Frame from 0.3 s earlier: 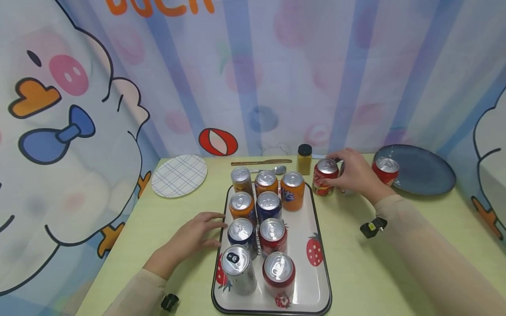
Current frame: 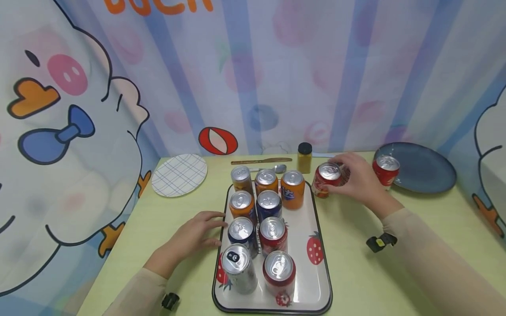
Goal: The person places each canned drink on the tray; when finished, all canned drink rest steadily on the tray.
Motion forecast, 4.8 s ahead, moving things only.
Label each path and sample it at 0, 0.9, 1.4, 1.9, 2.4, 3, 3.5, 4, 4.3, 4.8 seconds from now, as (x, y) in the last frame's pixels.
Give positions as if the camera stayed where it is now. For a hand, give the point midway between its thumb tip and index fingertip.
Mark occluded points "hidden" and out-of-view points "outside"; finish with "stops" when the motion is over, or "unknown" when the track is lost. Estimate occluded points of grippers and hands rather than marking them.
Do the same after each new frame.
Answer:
red Coca-Cola can: (327, 179) (300, 212) stops
silver Diet Coke can: hidden (352, 171) (352, 171) (350, 173) (350, 174) (344, 194) (316, 236) (305, 242) stops
right hand: (321, 174) (295, 203) (317, 181) (346, 166) (345, 165) (340, 188) (315, 225) (300, 232) (310, 228) (363, 180)

